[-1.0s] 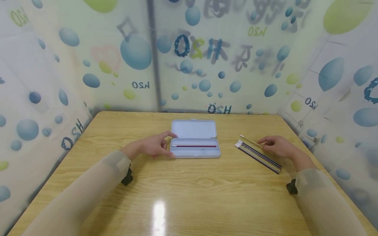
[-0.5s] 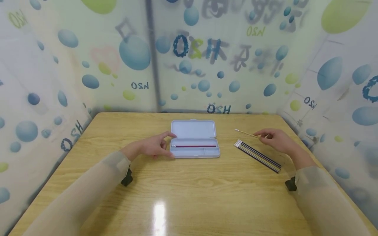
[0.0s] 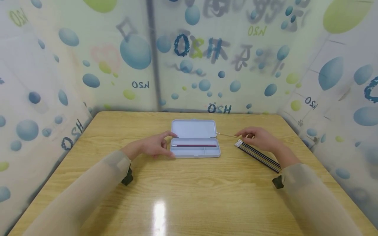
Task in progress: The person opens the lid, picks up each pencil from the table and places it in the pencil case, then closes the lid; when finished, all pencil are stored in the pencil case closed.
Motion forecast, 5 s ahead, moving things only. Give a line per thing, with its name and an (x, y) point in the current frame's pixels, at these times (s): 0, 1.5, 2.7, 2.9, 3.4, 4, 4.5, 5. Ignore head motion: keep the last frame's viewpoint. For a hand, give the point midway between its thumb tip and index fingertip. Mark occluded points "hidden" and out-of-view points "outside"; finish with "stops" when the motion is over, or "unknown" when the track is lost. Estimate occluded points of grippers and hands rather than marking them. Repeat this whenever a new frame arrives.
yellow pencil: (239, 137) (196, 143) stops
right hand: (236, 137) (197, 143) (192, 144) (192, 144) (199, 141) (223, 141) (244, 144) (253, 148)

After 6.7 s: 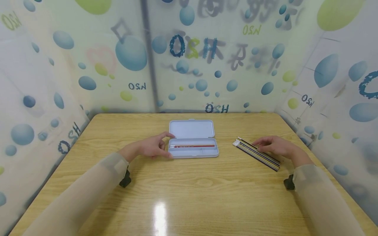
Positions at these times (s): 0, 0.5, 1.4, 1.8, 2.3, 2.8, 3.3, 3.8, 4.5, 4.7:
black pencil: (258, 150) (258, 149) (253, 137) (241, 137) (225, 138) (209, 138) (197, 142) (193, 142) stops
right hand: (252, 148) (251, 148) (248, 138) (237, 138) (221, 138) (205, 138) (195, 142) (190, 143) (189, 142) (192, 142)

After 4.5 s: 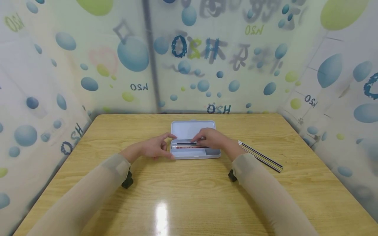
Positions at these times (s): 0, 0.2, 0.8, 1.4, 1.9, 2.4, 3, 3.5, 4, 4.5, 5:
dark green pencil: (261, 154) (261, 154) (261, 154) (261, 154) (261, 154) (261, 154) (261, 153) (261, 152) (261, 150) (260, 144) (247, 138)
right hand: (191, 143) (194, 142) (217, 140) (243, 143) (253, 147) (252, 149) (252, 148) (252, 148) (253, 149) (254, 142) (241, 137)

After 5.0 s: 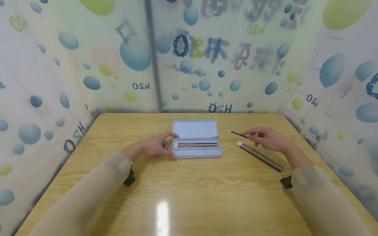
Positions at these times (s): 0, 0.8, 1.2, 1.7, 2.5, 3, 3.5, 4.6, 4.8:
dark green pencil: (248, 137) (231, 137) (222, 139) (209, 140) (197, 141) stops
right hand: (242, 136) (227, 138) (219, 139) (208, 141) (196, 141) (193, 141) (209, 142) (254, 149) (254, 150)

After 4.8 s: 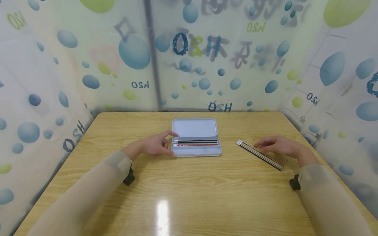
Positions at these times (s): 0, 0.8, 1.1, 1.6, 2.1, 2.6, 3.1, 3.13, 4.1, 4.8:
black pencil: (261, 153) (261, 151) (260, 150) (260, 150) (261, 149) (259, 145) (254, 135) (253, 135) (222, 136) (198, 140)
right hand: (254, 149) (253, 146) (253, 145) (252, 146) (254, 147) (255, 144) (250, 137) (250, 137) (218, 137) (198, 141)

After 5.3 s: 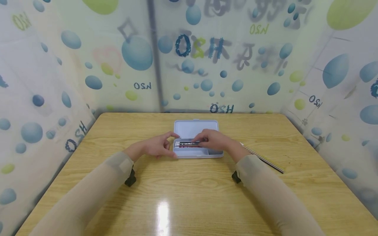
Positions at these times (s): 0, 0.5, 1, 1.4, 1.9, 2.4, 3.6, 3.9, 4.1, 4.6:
yellow pencil: (262, 157) (262, 157) (262, 157) (262, 157) (262, 157) (262, 157) (263, 152) (264, 151) (265, 152) (265, 146)
right hand: (193, 144) (193, 144) (199, 143) (215, 143) (246, 148) (255, 152) (257, 151) (258, 150) (259, 151) (260, 145)

